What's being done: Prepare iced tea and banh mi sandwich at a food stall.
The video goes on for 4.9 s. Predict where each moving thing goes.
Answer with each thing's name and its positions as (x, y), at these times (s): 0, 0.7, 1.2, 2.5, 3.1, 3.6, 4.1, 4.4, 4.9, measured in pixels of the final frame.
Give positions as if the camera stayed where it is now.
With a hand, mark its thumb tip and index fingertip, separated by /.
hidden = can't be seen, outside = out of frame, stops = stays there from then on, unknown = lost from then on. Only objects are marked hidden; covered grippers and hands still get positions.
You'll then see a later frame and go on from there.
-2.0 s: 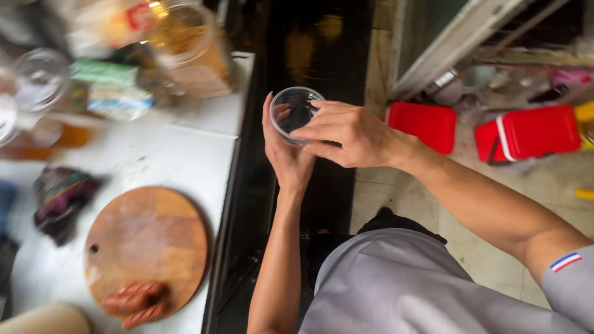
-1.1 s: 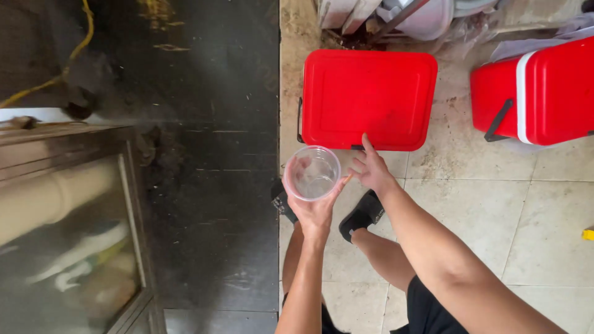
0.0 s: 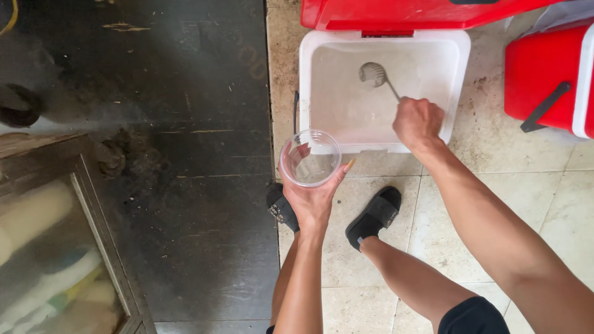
clear plastic cup: (311, 160) (330, 134) (332, 135) (353, 140) (295, 148) (307, 147) (363, 144) (322, 147) (286, 152)
slotted metal ladle: (390, 85) (383, 106) (401, 93) (393, 136) (341, 104) (371, 120) (406, 150) (376, 90) (342, 115)
left hand: (348, 169)/(292, 143) (353, 151)/(302, 123) (364, 143)/(290, 117) (379, 153)/(303, 119) (333, 150)/(245, 145) (335, 150)/(251, 141) (390, 153)/(309, 124) (353, 150)/(263, 138) (322, 151)/(227, 155)
right hand: (405, 110)/(404, 114) (418, 125)/(414, 118) (422, 126)/(421, 114) (431, 184)/(427, 162) (358, 110)/(361, 119) (406, 131)/(401, 125) (444, 198)/(442, 175) (396, 121)/(394, 103) (361, 120)/(362, 126)

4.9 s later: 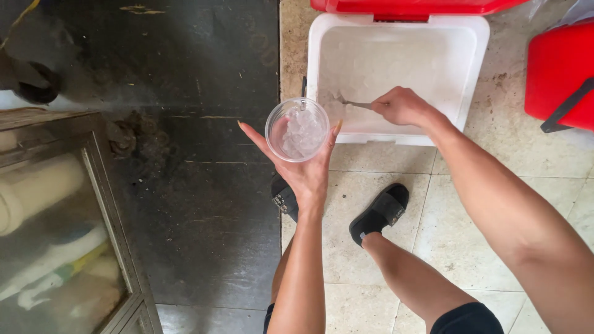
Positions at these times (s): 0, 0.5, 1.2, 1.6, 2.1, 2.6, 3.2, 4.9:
clear plastic cup: (298, 130) (339, 125) (390, 124) (383, 125) (399, 136) (414, 149) (491, 248) hidden
slotted metal ladle: (357, 104) (417, 101) (459, 127) (450, 93) (392, 85) (392, 85) (392, 85) hidden
left hand: (335, 131)/(238, 130) (370, 132)/(286, 106) (420, 136)/(334, 99) (412, 135)/(325, 103) (427, 151)/(343, 116) (443, 167)/(362, 126) (518, 275)/(395, 177) unknown
right hand: (376, 108)/(377, 115) (457, 119)/(453, 114) (498, 179)/(500, 153) (487, 136)/(474, 121) (471, 149)/(470, 144) (432, 176)/(435, 174) unknown

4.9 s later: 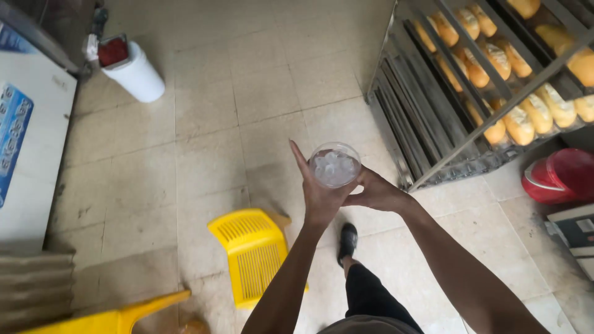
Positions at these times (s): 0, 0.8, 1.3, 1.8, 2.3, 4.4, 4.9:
clear plastic cup: (334, 168) outside outside outside outside outside outside
right hand: (338, 203)/(330, 165) outside outside outside outside unknown

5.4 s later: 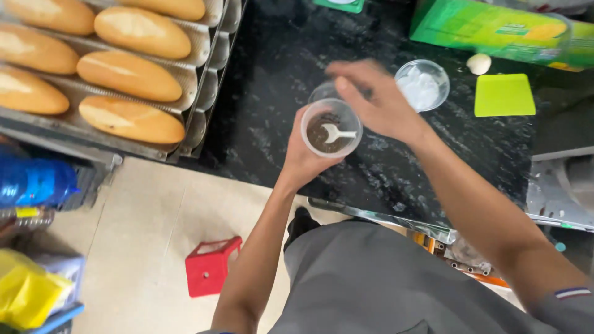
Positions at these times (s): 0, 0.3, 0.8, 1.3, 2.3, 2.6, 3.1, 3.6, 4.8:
clear lidded container of dark seeds: (330, 129) (337, 129) (352, 123) (382, 103) (390, 100) (377, 102) (384, 110) (358, 124) hidden
small white plastic spoon: (338, 134) (337, 129) (357, 121) (397, 102) (429, 89) (440, 81) (389, 110) (364, 135) hidden
left hand: (346, 155)/(322, 105) (346, 141)/(320, 104) (363, 139)/(338, 98) (395, 125)/(369, 80) (401, 122)/(379, 75) (391, 124)/(368, 81) (396, 131)/(373, 86) (373, 157)/(355, 101) (452, 122)/(433, 35)
right hand: (339, 90)/(331, 80) (347, 135)/(348, 125) (375, 114)/(375, 112) (429, 96)/(427, 97) (466, 87)/(462, 88) (473, 85)/(474, 82) (421, 104)/(421, 92) (394, 69)/(351, 62) unknown

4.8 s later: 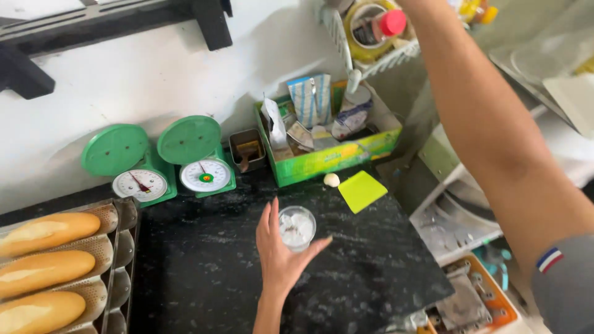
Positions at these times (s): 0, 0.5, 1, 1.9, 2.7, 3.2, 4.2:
clear plastic cup: (296, 228) (290, 226) outside hidden hidden hidden hidden
left hand: (324, 240)/(273, 197) (311, 224)/(261, 212) outside unknown

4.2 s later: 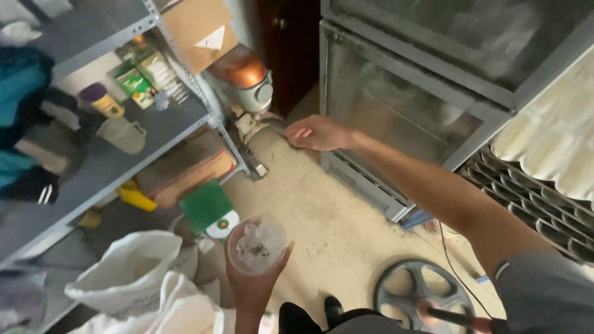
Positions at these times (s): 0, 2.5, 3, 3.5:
clear plastic cup: (257, 246) (309, 27) (333, 16) (342, 3)
glass fridge door: (464, 37) hidden (504, 161) (504, 161)
left hand: (289, 249)/(248, 224) (302, 41)/(324, 19) (329, 31)/(343, 10) (341, 16)/outside

